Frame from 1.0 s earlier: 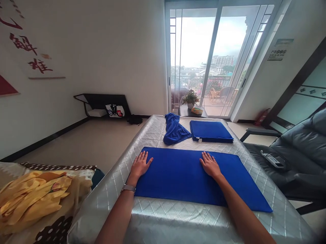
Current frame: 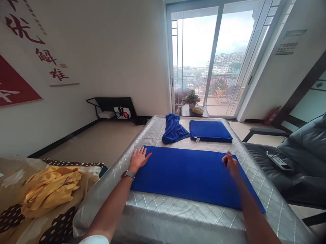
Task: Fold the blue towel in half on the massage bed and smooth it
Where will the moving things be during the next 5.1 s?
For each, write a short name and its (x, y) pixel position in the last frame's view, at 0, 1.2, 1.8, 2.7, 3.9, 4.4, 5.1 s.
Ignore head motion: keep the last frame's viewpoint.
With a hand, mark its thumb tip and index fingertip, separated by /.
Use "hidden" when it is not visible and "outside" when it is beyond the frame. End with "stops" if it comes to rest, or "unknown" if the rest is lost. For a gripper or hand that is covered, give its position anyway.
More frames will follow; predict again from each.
left hand: (152, 154)/(148, 149) (151, 150)/(149, 145) (150, 150)/(146, 146) (149, 150)/(147, 146) (160, 150)/(157, 146) (151, 149)/(147, 145) (151, 149)/(147, 145)
right hand: (228, 152)/(223, 164) (228, 160)/(232, 155) (211, 158)/(214, 152) (227, 159)/(231, 154) (226, 159)/(230, 154) (222, 157)/(225, 152) (205, 157)/(207, 151)

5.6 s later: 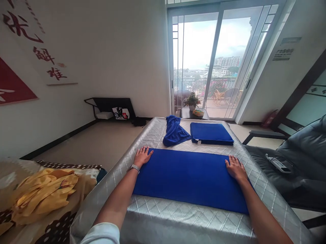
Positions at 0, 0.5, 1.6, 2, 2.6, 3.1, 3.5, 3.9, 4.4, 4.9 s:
left hand: (152, 151)/(147, 146) (189, 164)/(187, 156) unknown
right hand: (226, 160)/(230, 156) (226, 160)/(230, 155) (186, 170)/(190, 162) (212, 176)/(215, 167) (234, 179)/(239, 171) (234, 179)/(239, 172) (232, 179)/(234, 170) (180, 182)/(184, 171) (230, 189)/(232, 179) (238, 190)/(241, 180)

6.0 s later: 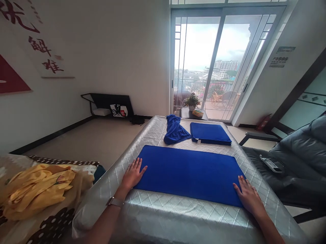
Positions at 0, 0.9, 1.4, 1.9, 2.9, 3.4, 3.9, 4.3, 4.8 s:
left hand: (145, 167)/(140, 159) (145, 167)/(141, 159) (145, 165)/(140, 159) (178, 157)/(177, 152) (150, 153)/(147, 148) (149, 153)/(147, 148) (178, 151)/(175, 148) (172, 153)/(170, 148) (155, 150)/(152, 145)
right hand: (236, 186)/(238, 178) (199, 165)/(201, 158) (229, 167)/(233, 162) (229, 167)/(232, 162) (190, 158)/(192, 152) (221, 161)/(223, 156) (227, 161)/(230, 157) stops

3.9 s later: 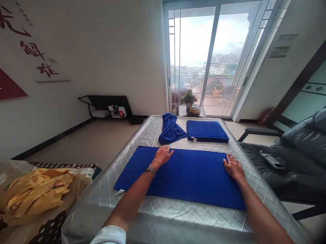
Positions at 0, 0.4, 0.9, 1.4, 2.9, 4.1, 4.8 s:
left hand: (172, 151)/(169, 148) (166, 154)/(165, 148) (149, 151)/(147, 146) (149, 151)/(146, 146) (161, 151)/(158, 146) (149, 149)/(146, 145) (151, 148)/(147, 143)
right hand: (224, 159)/(228, 154) (224, 160)/(228, 155) (225, 159)/(226, 154) (182, 157)/(184, 150) (222, 159)/(225, 154) (188, 157)/(190, 151) (220, 159)/(223, 153)

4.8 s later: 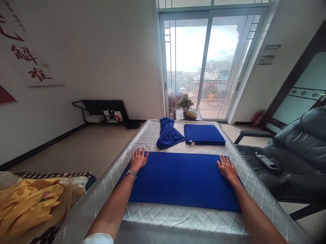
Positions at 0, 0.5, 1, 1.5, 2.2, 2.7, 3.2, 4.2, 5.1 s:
left hand: (149, 153)/(145, 148) (180, 160)/(178, 153) (143, 156)/(139, 151) (143, 155)/(139, 151) (143, 156)/(138, 151) (155, 151)/(150, 147) (175, 159)/(172, 153) unknown

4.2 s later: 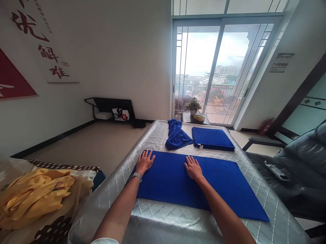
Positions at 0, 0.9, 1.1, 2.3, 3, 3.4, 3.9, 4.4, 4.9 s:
right hand: (185, 163)/(186, 157) (228, 167)/(230, 162) (228, 167)/(230, 162) (187, 164)/(189, 157) (227, 168)/(230, 162) (228, 168)/(230, 162) (228, 168)/(231, 162) (185, 173)/(189, 164) (226, 182)/(230, 174)

